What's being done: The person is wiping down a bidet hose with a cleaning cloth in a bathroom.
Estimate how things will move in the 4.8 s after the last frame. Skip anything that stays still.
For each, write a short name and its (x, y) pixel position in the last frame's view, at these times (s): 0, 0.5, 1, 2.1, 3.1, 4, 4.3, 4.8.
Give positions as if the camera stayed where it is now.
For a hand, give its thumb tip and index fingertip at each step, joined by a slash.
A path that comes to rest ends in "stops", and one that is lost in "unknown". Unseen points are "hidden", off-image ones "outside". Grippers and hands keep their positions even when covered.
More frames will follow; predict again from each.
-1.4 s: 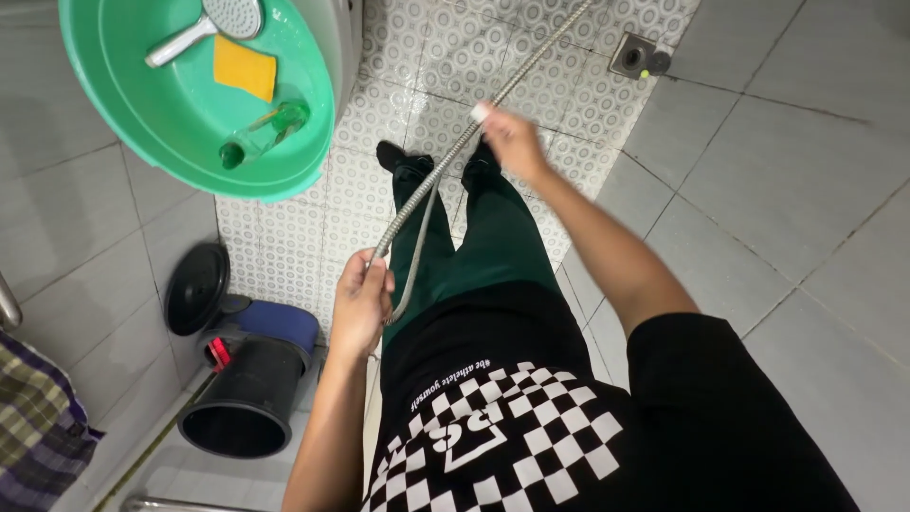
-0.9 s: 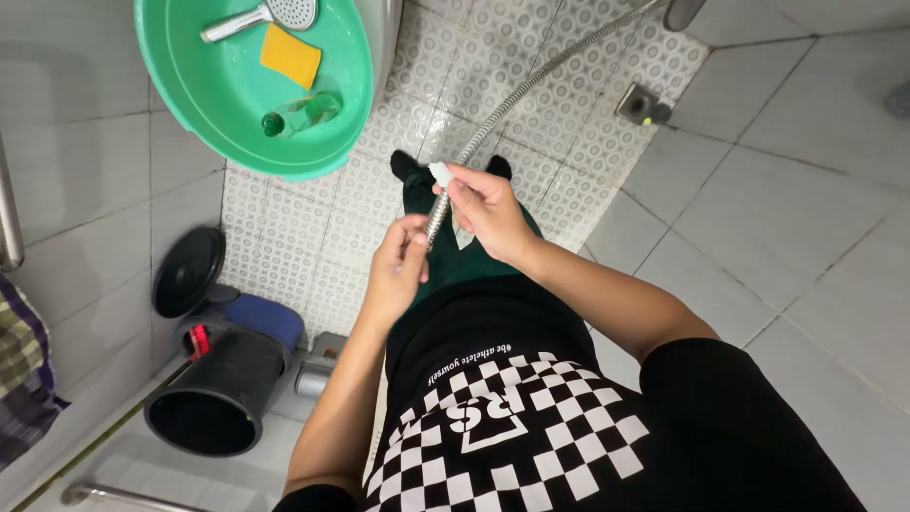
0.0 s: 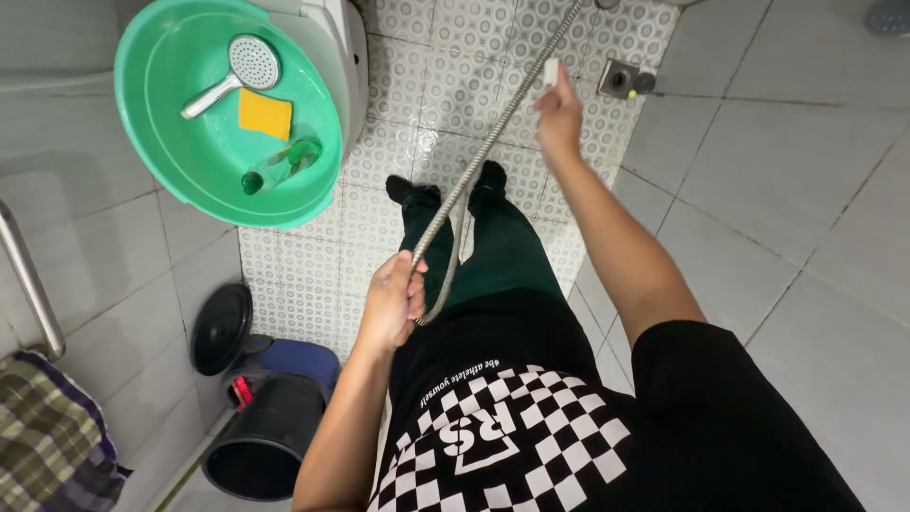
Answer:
flexible metal hose: (471, 168) (468, 156) (455, 148) (449, 152) (445, 163) (427, 170) (426, 182) (419, 179)
small white cleaning cloth: (552, 73) hidden hidden (521, 55) hidden (425, 171) (405, 237) (403, 209)
left hand: (404, 253)/(419, 270) (391, 252)/(404, 267) (386, 245)/(401, 259) (366, 240)/(384, 249) (357, 252)/(371, 263) (357, 249)/(373, 257) (348, 251)/(369, 260) (351, 259)/(374, 270)

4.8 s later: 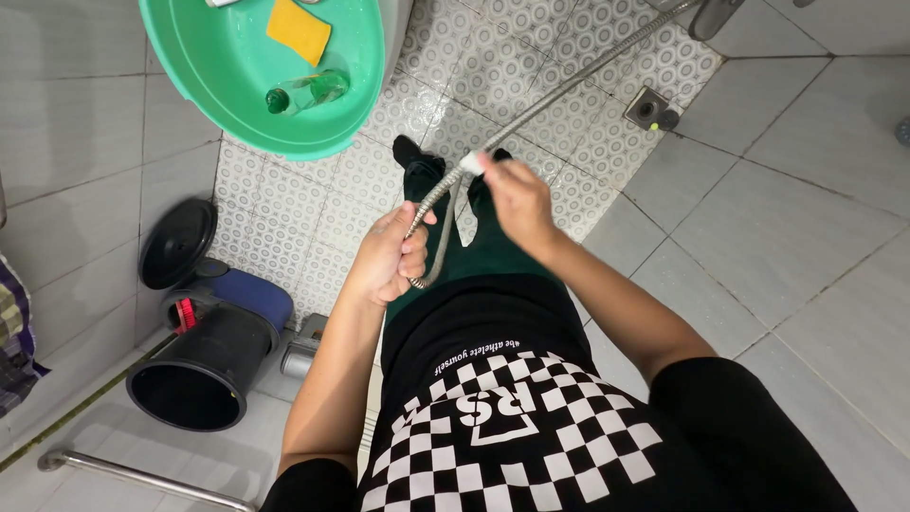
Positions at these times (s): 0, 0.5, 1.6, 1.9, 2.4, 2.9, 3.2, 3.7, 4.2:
flexible metal hose: (500, 137) (498, 135) (495, 138) (505, 128) (526, 125) (529, 122) (528, 119) (532, 123) (531, 135)
small white cleaning cloth: (472, 165) (474, 165) (550, 86) (466, 178) (681, 16) (671, 40) (666, 52) (658, 39) (468, 188)
left hand: (406, 204)/(426, 221) (409, 210)/(430, 227) (421, 211)/(440, 231) (418, 208)/(437, 228) (429, 212)/(446, 231) (429, 203)/(448, 222) (429, 197)/(448, 216) (436, 205)/(450, 223) (433, 210)/(446, 225)
right hand: (495, 175)/(485, 153) (485, 175)/(482, 158) (536, 111)/(533, 102) (482, 179)/(474, 160) (679, 19)/(683, 8) unknown

